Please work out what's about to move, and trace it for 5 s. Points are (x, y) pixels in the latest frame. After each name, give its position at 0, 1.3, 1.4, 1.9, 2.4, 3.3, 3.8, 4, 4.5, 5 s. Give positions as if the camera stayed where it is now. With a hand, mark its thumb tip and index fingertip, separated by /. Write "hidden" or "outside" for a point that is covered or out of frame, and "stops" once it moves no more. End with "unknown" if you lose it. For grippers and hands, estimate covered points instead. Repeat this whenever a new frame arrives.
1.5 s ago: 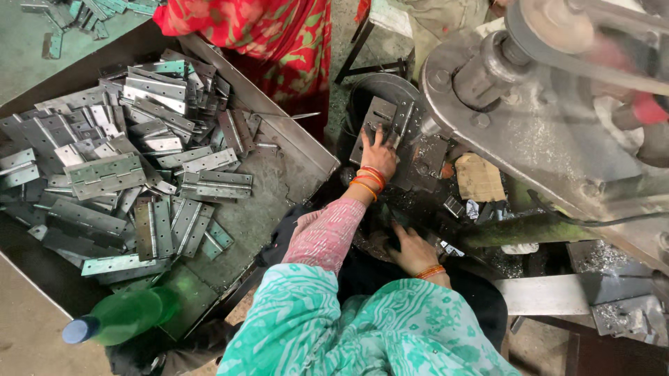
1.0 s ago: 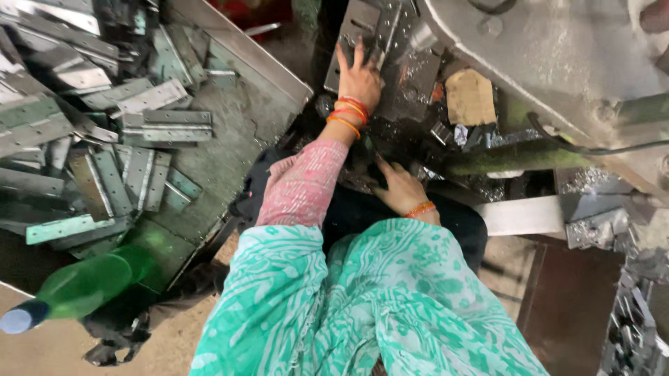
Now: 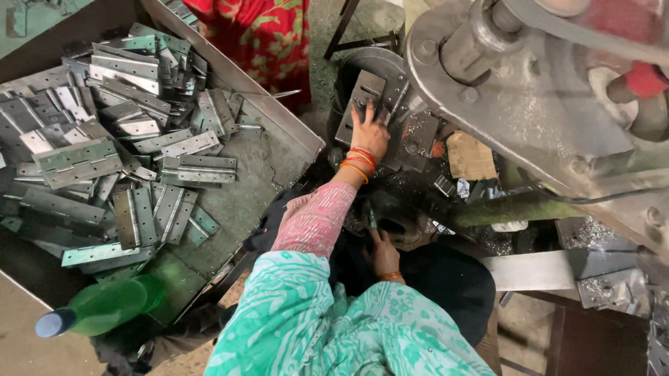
black-handled machine lever: (371, 236) (384, 204) (384, 205) (383, 204) (381, 205) (373, 204) (380, 210) (382, 212) (385, 213) (375, 238)
steel hinge: (200, 166) (203, 167) (209, 172) (230, 206) (226, 208) (276, 146) (389, 145) (391, 145) (383, 132) (387, 128)
left hand: (387, 136)/(384, 125) (246, 178)/(236, 158) (250, 190)/(244, 173) (240, 209)/(244, 185) (227, 208)/(237, 182) (263, 133)/(263, 102) (372, 144)/(375, 135) (381, 173)/(376, 154) (374, 157)/(376, 144) (378, 159)/(382, 136)
right hand: (363, 250)/(370, 227) (379, 214)/(386, 196) (379, 214)/(386, 196) (378, 212)/(383, 195) (375, 212)/(380, 196) (367, 213)/(374, 194) (375, 220)/(380, 199) (376, 221)/(381, 198) (377, 224)/(381, 199) (363, 244)/(371, 220)

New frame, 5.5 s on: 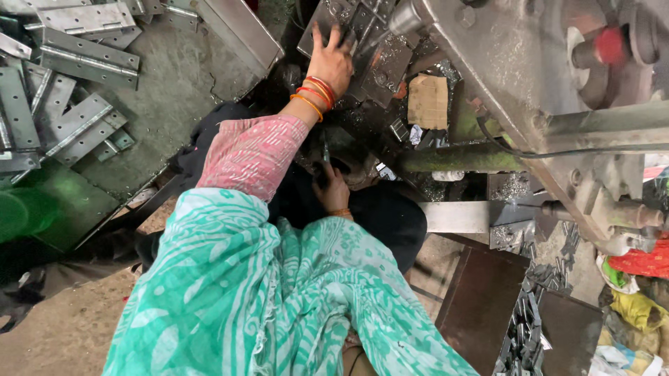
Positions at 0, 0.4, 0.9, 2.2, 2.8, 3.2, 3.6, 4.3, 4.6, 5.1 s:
black-handled machine lever: (322, 178) (338, 155) (331, 161) (336, 151) (324, 172) (331, 165) (337, 155) (346, 163) stops
steel hinge: (362, 42) (365, 33) (357, 36) (363, 26) (364, 31) (365, 25) (348, 65) (373, 90) (358, 80) (355, 61)
left hand: (350, 68)/(347, 52) (352, 59)/(349, 50) (344, 68)/(344, 53) (351, 52)/(348, 39) (352, 55)/(353, 42) (352, 55)/(356, 37) (328, 99)/(323, 90) (363, 76)/(356, 65) (339, 64)/(343, 38) (342, 96)/(348, 58)
right hand: (313, 177)/(325, 153) (331, 166)/(340, 143) (320, 166)/(329, 145) (323, 164)/(330, 143) (313, 178)/(322, 155) (321, 170)/(328, 147) (327, 159)/(333, 137) (372, 110)/(390, 93) (362, 112)/(369, 88) (335, 159)/(347, 134)

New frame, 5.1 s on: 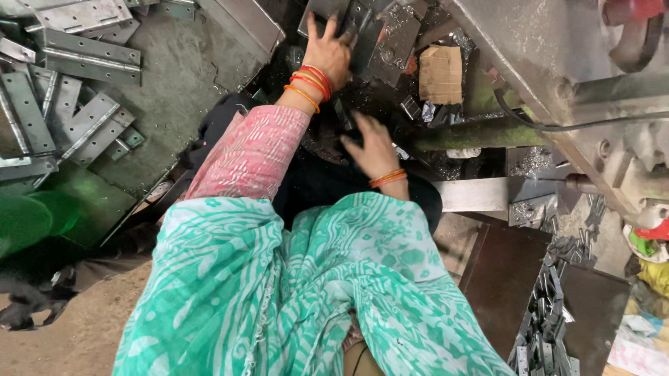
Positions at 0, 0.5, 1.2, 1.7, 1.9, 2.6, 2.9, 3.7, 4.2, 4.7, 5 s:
black-handled machine lever: (352, 136) (343, 147) (347, 142) (335, 154) (347, 134) (348, 136) (332, 160) (340, 149) (335, 157) (341, 143) (342, 142)
steel hinge: (361, 37) (358, 28) (361, 25) (361, 14) (364, 5) (368, 9) (370, 17) (369, 16) hidden hidden hidden
steel hinge: (96, 129) (96, 129) (96, 129) (96, 129) (96, 129) (96, 129) (96, 129) (96, 129) (96, 129) (80, 110) (157, 121)
left hand: (348, 75)/(352, 34) (345, 62)/(343, 43) (355, 50)/(355, 26) (352, 47)/(353, 28) (355, 36)/(353, 24) (359, 45)/(354, 33) (358, 37)/(357, 25) (364, 30)/(360, 19) (347, 37)/(343, 10) (132, 113)/(110, 87) (168, 110)/(162, 90)
right hand: (345, 143)/(356, 116) (340, 157)/(347, 128) (344, 150)/(349, 125) (328, 160)/(335, 133) (342, 144)/(348, 119) (342, 148)/(348, 124) (324, 168)/(331, 145) (338, 164)/(345, 136) (332, 162)/(341, 131) (347, 136)/(352, 114) (345, 137)/(351, 116)

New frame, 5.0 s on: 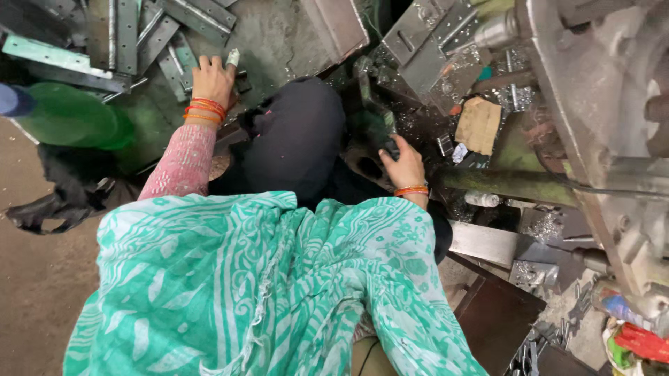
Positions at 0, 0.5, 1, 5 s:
black-handled machine lever: (390, 147) (388, 148) (384, 146) (364, 167)
steel hinge: (225, 81) (252, 85) (310, 22) hidden
left hand: (230, 78)/(231, 59) (259, 73)/(251, 43) (298, 32)/outside unknown
right hand: (381, 151)/(392, 135) (372, 151)/(383, 135) (365, 152)/(376, 136) (349, 171)/(360, 152)

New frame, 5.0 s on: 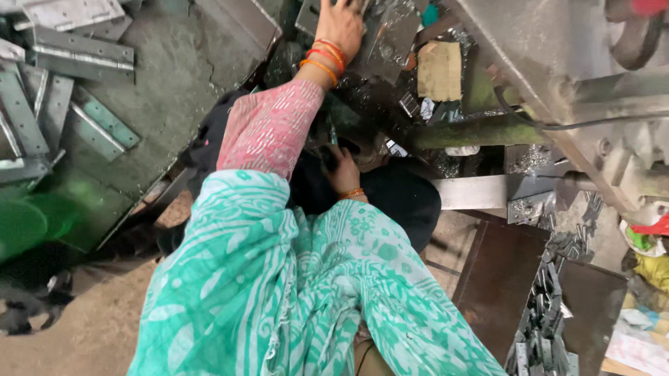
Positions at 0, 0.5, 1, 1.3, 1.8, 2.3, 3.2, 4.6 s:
black-handled machine lever: (330, 159) (337, 131) (335, 129) (351, 153) (351, 153) (343, 115) (323, 162) (330, 160)
steel hinge: hidden (343, 22) (343, 40) (351, 70) (357, 60) (342, 30) (342, 11) outside
right hand: (321, 163)/(325, 140) (326, 138)/(332, 116) (319, 135)/(329, 114) (350, 94)/(372, 76) (368, 94)/(381, 76) (330, 132)/(339, 103) (310, 168)/(316, 143) (320, 166)/(326, 143)

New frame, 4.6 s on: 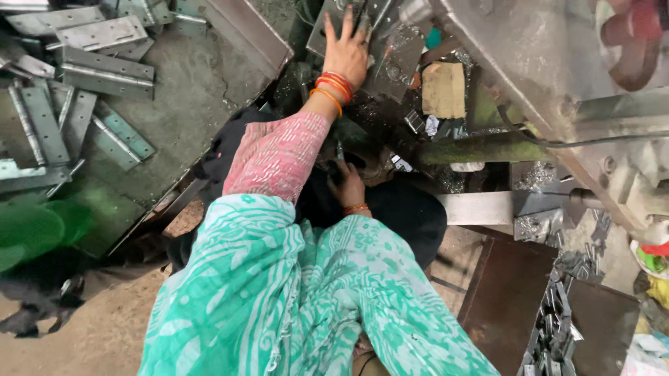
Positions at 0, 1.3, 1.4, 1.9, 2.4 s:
black-handled machine lever: (337, 173) (360, 146) (360, 146) (355, 149) (353, 151)
greenish steel hinge: (120, 137) (181, 105) (182, 104) (220, 54) (363, 62)
left hand: (371, 52)/(369, 28) (197, 106)/(173, 77) (195, 104)/(162, 74) (223, 48)/(199, 21) (343, 59)/(353, 37)
right hand: (326, 179)/(332, 157) (360, 142)/(364, 124) (359, 142)/(363, 125) (347, 149)/(352, 130) (342, 158)/(350, 135)

